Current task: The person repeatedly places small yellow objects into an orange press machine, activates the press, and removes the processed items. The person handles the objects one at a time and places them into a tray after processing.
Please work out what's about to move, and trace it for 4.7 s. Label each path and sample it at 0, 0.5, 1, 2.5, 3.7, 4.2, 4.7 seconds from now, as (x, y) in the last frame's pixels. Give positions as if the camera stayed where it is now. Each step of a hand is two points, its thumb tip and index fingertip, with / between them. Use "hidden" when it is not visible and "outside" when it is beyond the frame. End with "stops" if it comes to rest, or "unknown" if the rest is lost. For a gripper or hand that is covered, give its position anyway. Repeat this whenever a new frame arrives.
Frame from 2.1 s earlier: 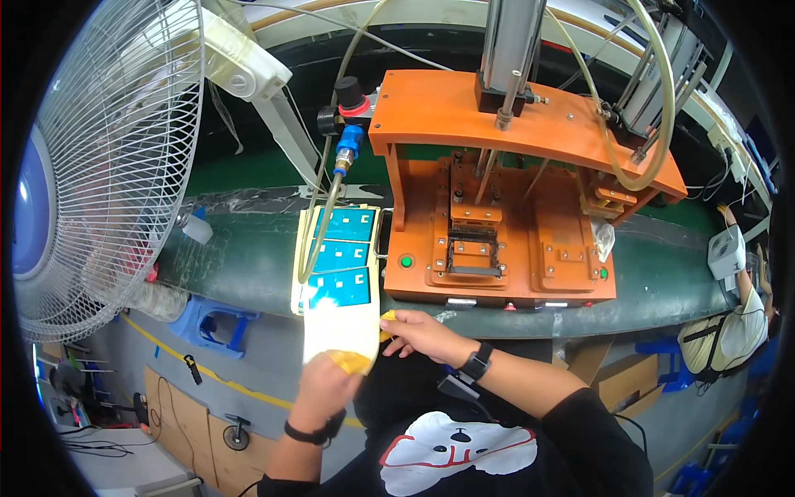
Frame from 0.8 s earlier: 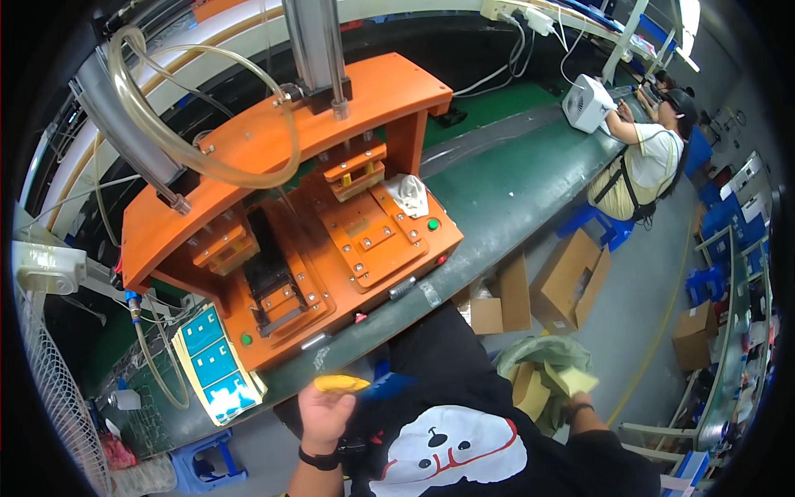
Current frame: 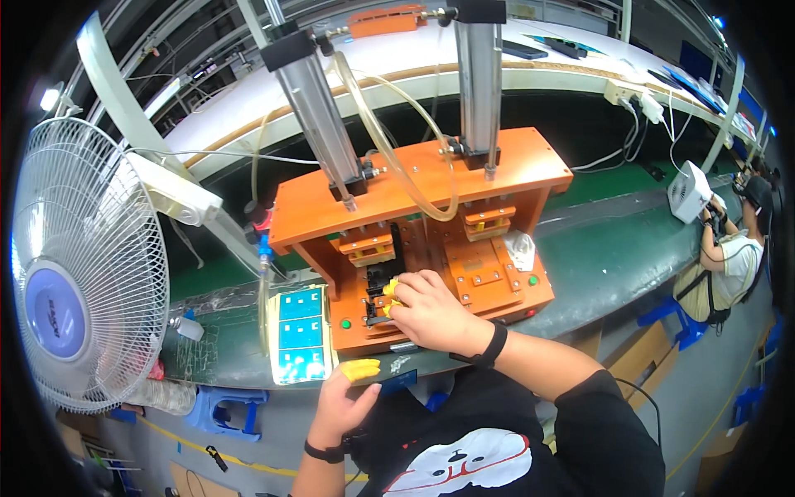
blue adhesive film: (397, 376) (386, 297) (382, 270) (381, 273) hidden hidden hidden
black plastic frame: (383, 288) (543, 313) (610, 282) hidden hidden hidden hidden
black plastic frame: hidden hidden hidden (564, 223) (376, 285) (386, 289) (386, 289)
left hand: (376, 387)/(375, 368) (369, 269)/(368, 255) (365, 255)/(361, 243) (353, 322)/(345, 299) (351, 309)/(354, 293) stops
right hand: (394, 322)/(396, 310) (617, 313)/(602, 302) (637, 319)/(630, 313) (592, 252)/(590, 246) (395, 328)/(389, 299) (435, 319)/(409, 294) (491, 316)/(447, 312)

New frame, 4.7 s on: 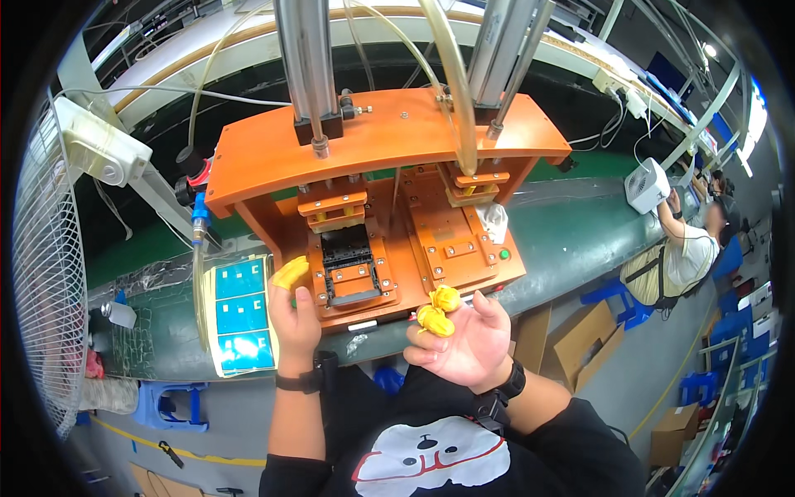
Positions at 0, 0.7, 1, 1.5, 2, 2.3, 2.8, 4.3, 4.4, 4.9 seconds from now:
blue adhesive film: (246, 352) (246, 352) (246, 352) (246, 352) (246, 352) (246, 352) (255, 351) (343, 362) (343, 316) (329, 245)
black plastic frame: (348, 260) (348, 260) (348, 260) (348, 260) (348, 260) (348, 260) (348, 260) (351, 258) (409, 295) (570, 242)
left hand: (302, 286)/(303, 266) (297, 287)/(300, 268) (296, 288)/(300, 268) (294, 288)/(297, 269) (314, 335)/(301, 308) (309, 337)/(297, 314) (285, 366)/(262, 346) (304, 346)/(302, 323) (309, 300)/(306, 277) (307, 207)/(306, 187)
right hand: (487, 294)/(440, 291) (458, 344)/(432, 320) (459, 342)/(437, 326) (452, 327)/(437, 323) (459, 328)/(449, 315) (387, 374)/(379, 365) (310, 382)/(304, 359) (393, 293)/(385, 284) (482, 311)/(475, 290) (592, 289)/(589, 278)

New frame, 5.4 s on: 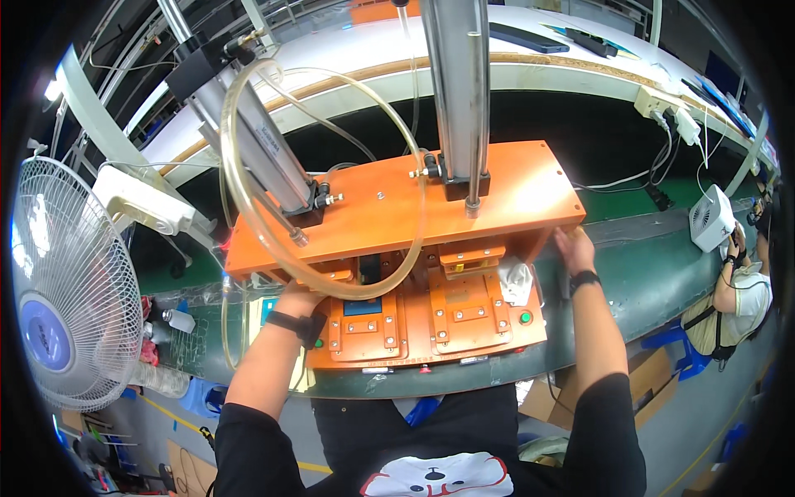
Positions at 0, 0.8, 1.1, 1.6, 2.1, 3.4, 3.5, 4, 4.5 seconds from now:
blue adhesive film: (280, 338) (280, 338) (280, 338) (280, 338) (280, 338) (294, 332) (293, 332) (293, 329) (226, 355)
black plastic frame: hidden hidden hidden (466, 394) (344, 312) stops
left hand: (359, 258)/(356, 240) (362, 341)/(351, 312) (352, 348)/(343, 318) (340, 352)/(332, 328) (305, 359)/(298, 346) (304, 338)/(295, 331) (302, 337)/(294, 330) (285, 318)/(281, 314) (218, 353)/(215, 345)
right hand: (579, 229)/(578, 226) (547, 212)/(550, 204) (579, 229)/(580, 217) (556, 438)/(560, 411) (385, 351)/(382, 339) (319, 394)/(321, 362) (319, 388)/(327, 359) (311, 405)/(309, 384) (331, 413)/(320, 390)

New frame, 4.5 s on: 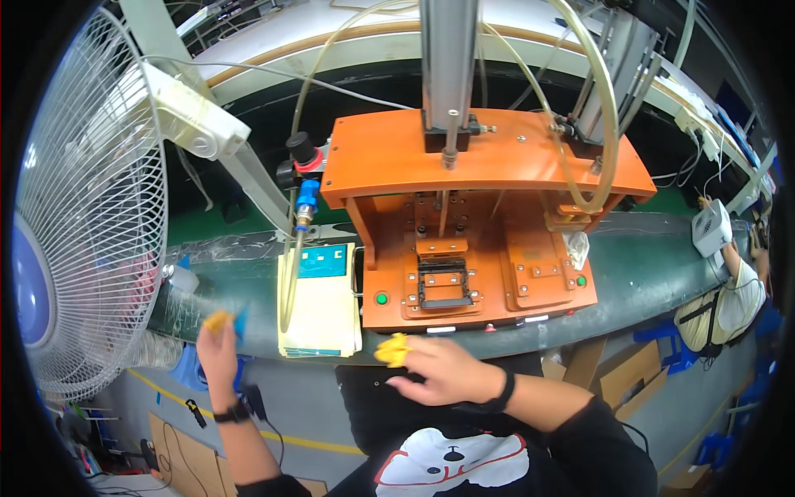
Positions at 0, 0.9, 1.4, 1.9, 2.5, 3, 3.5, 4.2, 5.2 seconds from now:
blue adhesive film: (237, 326) (424, 287) (422, 249) (434, 247) (438, 252) (438, 252) hidden hidden hidden
black plastic frame: (442, 273) (572, 310) (612, 275) hidden hidden hidden hidden hidden hidden
black plastic frame: hidden hidden hidden hidden hidden (646, 293) (448, 283) (436, 255) (441, 273)
left hand: (227, 323)/(222, 314) (403, 247)/(401, 234) (407, 223)/(404, 202) (406, 220)/(400, 200) (405, 305)/(399, 283) (404, 289)/(399, 267) (399, 281)/(394, 261) (399, 282)/(394, 264) (354, 341)/(340, 324)
right hand: (394, 384)/(384, 358) (630, 312)/(624, 300) (634, 314)/(628, 309) (554, 208)/(555, 209) (595, 206)/(593, 199) (687, 292)/(678, 281) (483, 347)/(486, 332) (445, 317)/(449, 275) (460, 386)/(461, 373)

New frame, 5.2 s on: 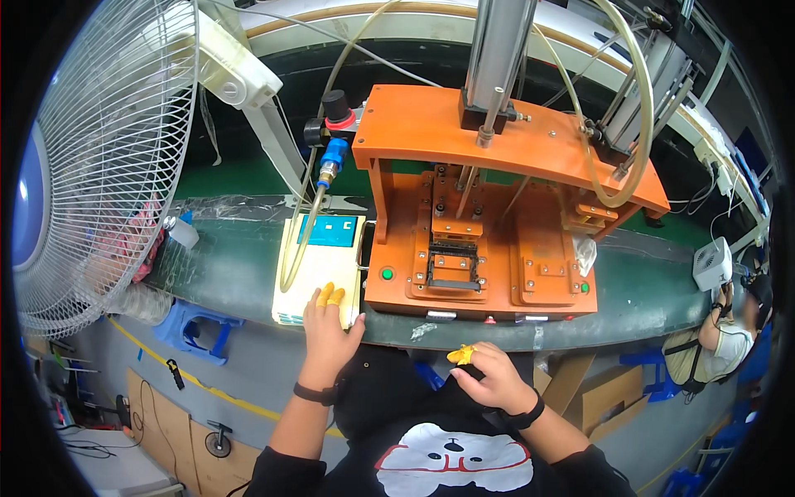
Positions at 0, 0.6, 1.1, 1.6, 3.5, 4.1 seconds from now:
pale yellow backing sheet: (320, 267) (313, 285) (362, 363) (455, 379) hidden hidden
blue adhesive film: (327, 231) (320, 259) (335, 330) (452, 344) (414, 304) (430, 222)
black plastic frame: (453, 258) (453, 258) (453, 258) (453, 258) (534, 276) (629, 311)
left hand: (352, 316)/(341, 296) (317, 326)/(315, 317) (380, 376)/(361, 348) (442, 371)/(442, 357) (401, 264)/(404, 239) (419, 195)/(421, 175)
right hand: (454, 375)/(457, 362) (391, 356)/(380, 355) (377, 359)/(373, 351) (458, 380)/(463, 375) (571, 281)/(573, 271) (634, 358)/(631, 352)

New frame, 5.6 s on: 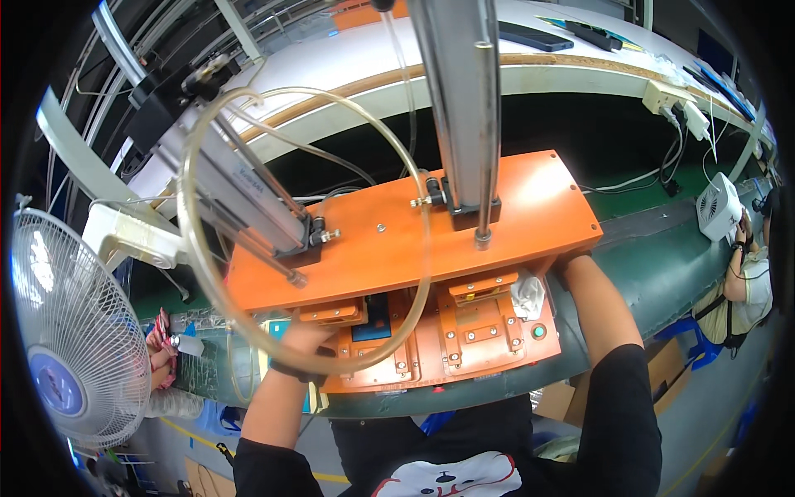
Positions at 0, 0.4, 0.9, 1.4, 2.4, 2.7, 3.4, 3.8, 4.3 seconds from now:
blue adhesive film: (277, 402) (277, 402) (277, 402) (277, 402) (277, 402) (277, 402) (290, 396) (246, 372) (307, 445)
black plastic frame: hidden hidden (604, 378) (361, 350) (353, 353) stops
left hand: (355, 302)/(350, 283) (362, 345)/(358, 328) (347, 357)/(342, 340) (344, 349)/(341, 333) (327, 372)/(322, 356) (346, 388)/(334, 369) (321, 405)/(305, 389) (222, 366)/(214, 361) (289, 442)/(287, 429)
right hand: (529, 221)/(527, 215) (583, 223)/(585, 212) (654, 412)/(656, 378) (406, 390)/(391, 386) (366, 403)/(360, 369) (374, 439)/(372, 428) (346, 423)/(338, 400) (344, 422)/(333, 405) (391, 404)/(380, 389)

